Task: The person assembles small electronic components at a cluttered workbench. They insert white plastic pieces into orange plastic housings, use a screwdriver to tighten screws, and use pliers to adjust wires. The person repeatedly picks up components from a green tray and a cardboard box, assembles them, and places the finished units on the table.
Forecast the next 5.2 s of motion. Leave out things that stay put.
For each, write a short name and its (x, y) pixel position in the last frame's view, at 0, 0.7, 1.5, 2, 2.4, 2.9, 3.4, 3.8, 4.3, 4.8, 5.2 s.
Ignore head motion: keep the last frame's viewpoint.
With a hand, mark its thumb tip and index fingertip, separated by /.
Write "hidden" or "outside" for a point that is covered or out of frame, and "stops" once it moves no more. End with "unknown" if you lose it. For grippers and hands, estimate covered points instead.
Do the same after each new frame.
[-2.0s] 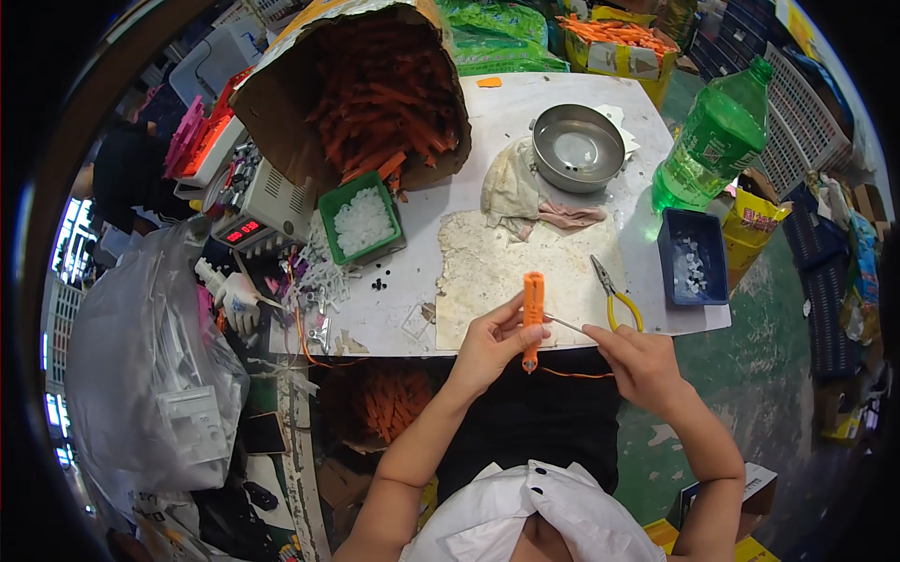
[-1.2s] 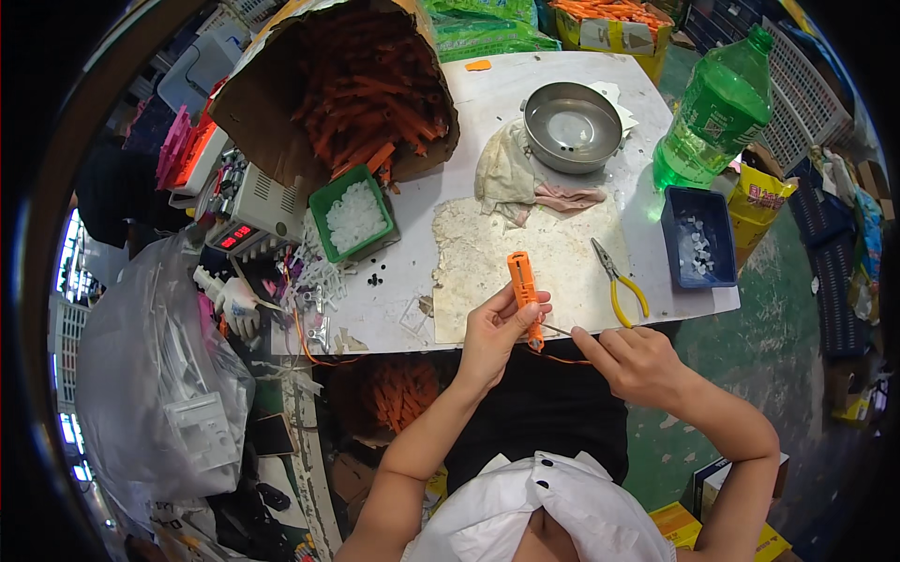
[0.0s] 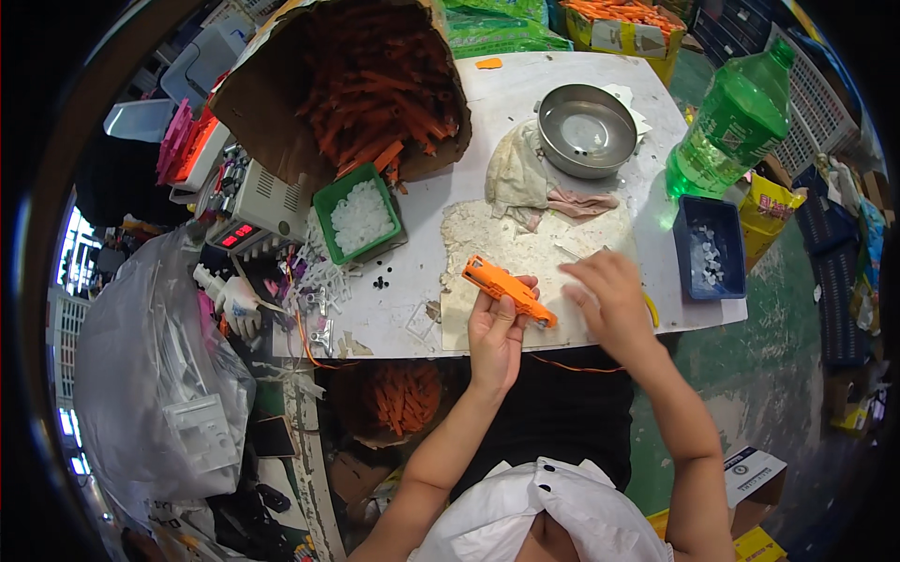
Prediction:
orange plastic housing cover: (509, 288) (531, 318) (533, 255) stops
orange housing half with motor: (506, 295) (529, 327) (529, 320) (524, 322) (527, 320) (532, 318) stops
small blue-handled screwdriver: (572, 256) (588, 267) stops
left hand: (505, 296)/(508, 272) (493, 341)/(479, 293) (496, 340)/(484, 297) (495, 341)/(489, 315) (489, 338)/(486, 324) (516, 352)/(526, 328) (519, 354)/(530, 329) (523, 353)/(534, 328) (529, 357)/(527, 328) (525, 352)/(529, 325) (523, 348)/(529, 325)
right hand: (569, 292)/(568, 264) (549, 303)/(546, 288) (547, 265)/(546, 238) (531, 341)/(535, 312) (537, 330)/(545, 313) (542, 328)/(551, 315) (549, 331)/(550, 315) (558, 333)/(558, 319) (558, 334)/(557, 323) (556, 329)/(557, 317) (559, 330)/(561, 312)

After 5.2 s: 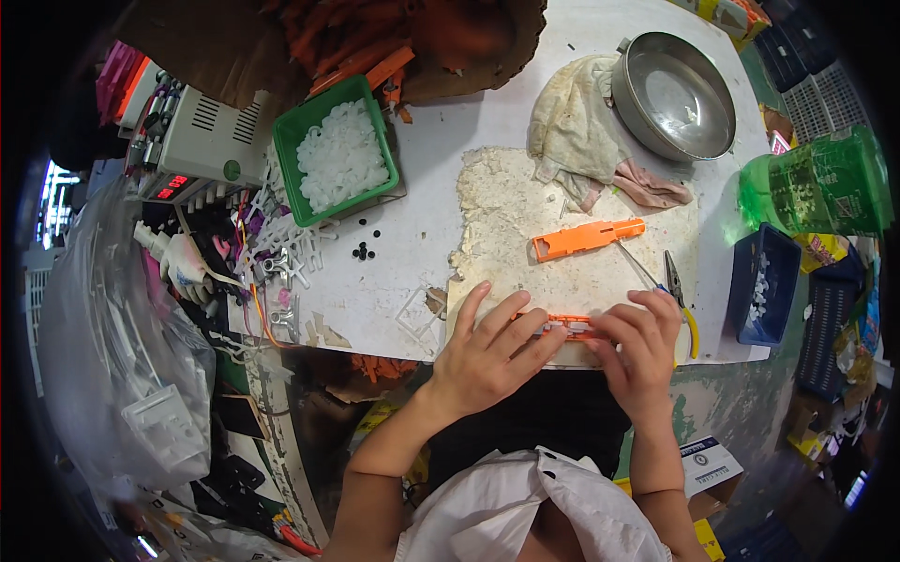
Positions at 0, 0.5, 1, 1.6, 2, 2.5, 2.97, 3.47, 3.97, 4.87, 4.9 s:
gray plastic plunger piece: (579, 330) (610, 333) (632, 278) (632, 282) stops
small white plastic gear: hidden hidden hidden hidden hidden (582, 409) (617, 394) (717, 347) hidden hidden hidden
left hand: (543, 353)/(558, 330) (540, 346)/(560, 325) (538, 339)/(557, 319) (540, 338)/(560, 320) (540, 335)/(558, 317) (564, 407)/(565, 408) (598, 400)/(607, 403) (700, 352)/(702, 347) (384, 129)/(370, 123) (336, 131)/(335, 119) (338, 132)/(339, 120)
right hand: (591, 340)/(601, 323) (631, 339)/(639, 326) (659, 284)/(664, 275) (583, 321)/(584, 312) (597, 329)/(602, 325) (591, 414)/(604, 405) (611, 405)/(611, 390) (642, 395)/(645, 395) (658, 396)/(664, 398) (606, 380)/(615, 380) (605, 380)/(615, 380)

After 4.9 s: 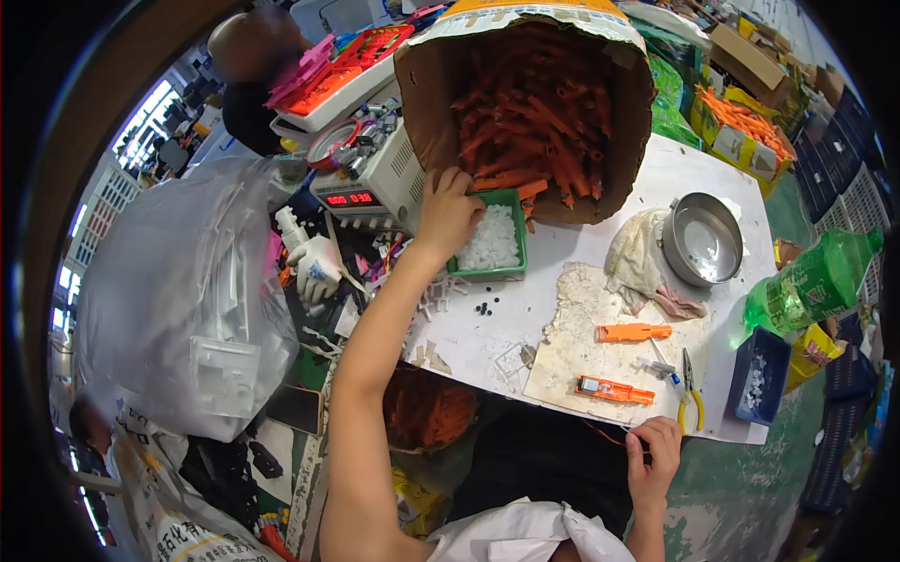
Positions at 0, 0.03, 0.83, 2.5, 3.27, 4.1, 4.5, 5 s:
left hand: (478, 219)/(480, 210) (480, 221)/(483, 212) (469, 235)/(495, 228) (458, 229)/(481, 221) (491, 241)/(498, 231) (483, 214)/(487, 198) (499, 238)/(499, 225) (536, 283)/(541, 273)
right hand: (632, 436)/(639, 436) (631, 436)/(639, 435) (619, 431)/(626, 429) (614, 424)/(621, 423) (610, 425)/(616, 422) unknown

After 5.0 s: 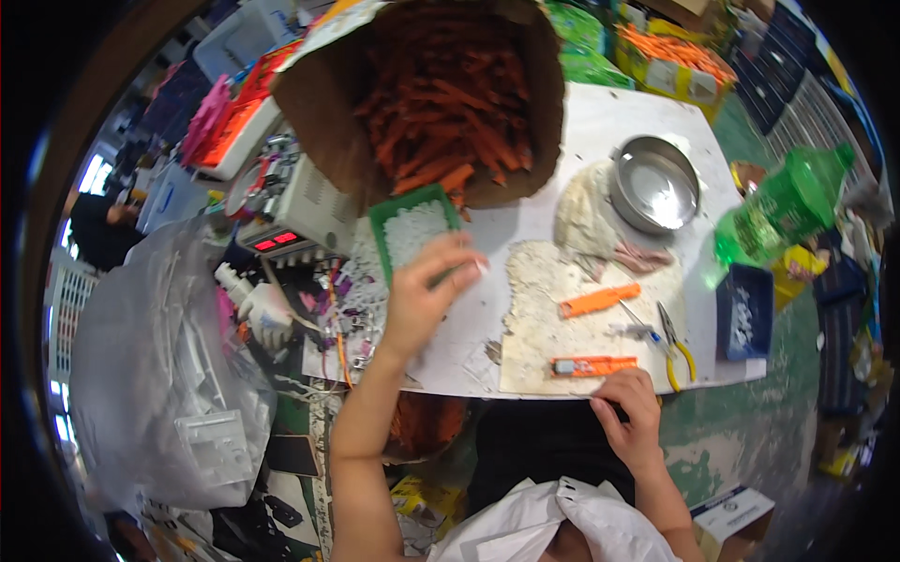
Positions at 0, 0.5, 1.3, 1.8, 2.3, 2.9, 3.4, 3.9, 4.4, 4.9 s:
small white plastic gear: (481, 266) (594, 415) (601, 426) (607, 427) (600, 432) (598, 439) hidden hidden hidden hidden
thin metal axle: hidden (609, 418) (613, 427) (610, 428) (602, 433) (601, 443) hidden hidden hidden hidden
left hand: (480, 279)/(483, 267) (589, 417)/(600, 407) (597, 429)/(602, 417) (599, 426)/(596, 417) (594, 429)/(594, 427) (594, 437)/(594, 431) (575, 412)/(573, 393) (582, 399)/(592, 380) (583, 400)/(592, 379) (575, 406)/(582, 382)
right hand: (592, 402)/(600, 396) (611, 422)/(623, 415) (618, 432)/(629, 425) (612, 437)/(623, 432) (600, 441)/(609, 438) (598, 446)/(606, 433) (612, 378)/(615, 368) (608, 373)/(606, 361) (604, 375)/(604, 360) (612, 319)/(608, 294)

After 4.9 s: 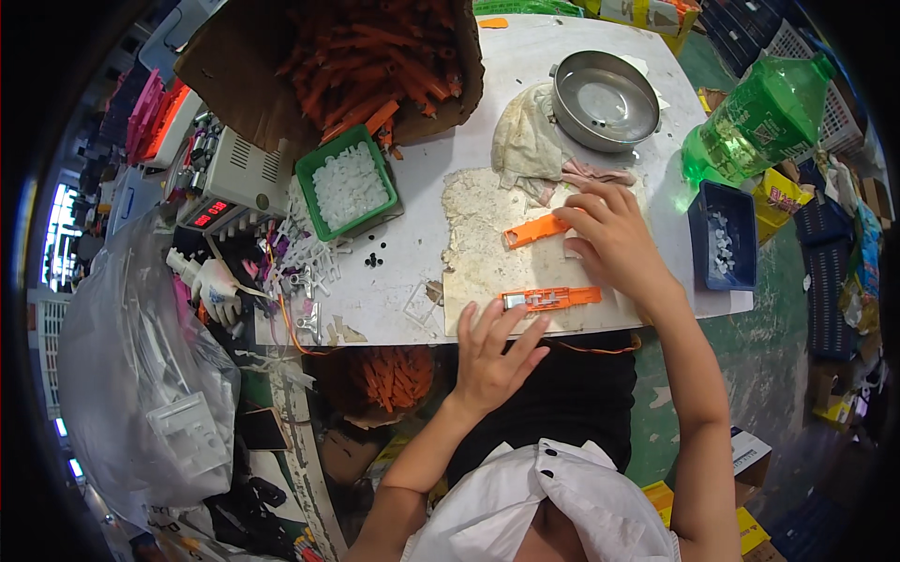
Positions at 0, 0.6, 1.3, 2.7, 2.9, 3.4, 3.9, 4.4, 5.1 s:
orange plastic housing cover: (546, 226) (552, 281) (618, 210) (624, 212) (624, 212) (624, 212) (624, 212) (619, 211) (593, 275)
gray plastic plunger piece: (574, 251) (574, 251) (574, 251) (580, 291) (576, 291) (579, 294) (576, 295) (584, 296) (584, 296)
left hand: (538, 348)/(541, 319) (488, 322)/(475, 290) (480, 321)/(468, 287) (547, 339)/(552, 305) (545, 338)/(551, 305) (521, 317)/(549, 301) (525, 317)/(549, 303) (517, 317)/(549, 299) (522, 310)/(519, 280)
right hand: (569, 247)/(561, 220) (575, 296)/(569, 264) (616, 247)/(620, 230) (590, 309)/(591, 286) (588, 309)/(588, 284) (588, 314)/(586, 287) (585, 313)/(586, 293) (624, 233)/(628, 209) (603, 292)/(603, 261)

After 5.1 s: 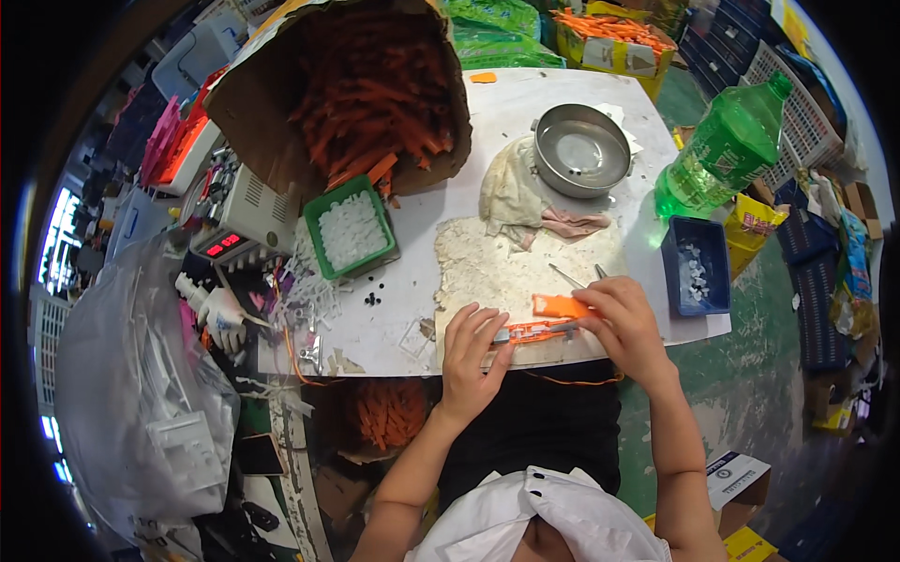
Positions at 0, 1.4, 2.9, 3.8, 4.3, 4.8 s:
orange plastic housing cover: (571, 308) (537, 334) (562, 408) (537, 357) (428, 350) (507, 332)
orange housing half with motor: (534, 333) (537, 342) (561, 415) (540, 363) (427, 358) (503, 337)
orange wire with white connector: (579, 382) (579, 382) (579, 382) (579, 382) (571, 378) (586, 408)
left hand: (509, 343)/(505, 316) (503, 356)/(512, 334) (551, 409)/(531, 403) (520, 385)/(554, 369) (467, 357)/(457, 330) (528, 356)/(521, 319)
right hand: (581, 323)/(581, 295) (564, 331)/(583, 320) (615, 401)/(584, 391) (637, 378)/(637, 371) (619, 357)/(616, 352) (618, 378)/(626, 362)

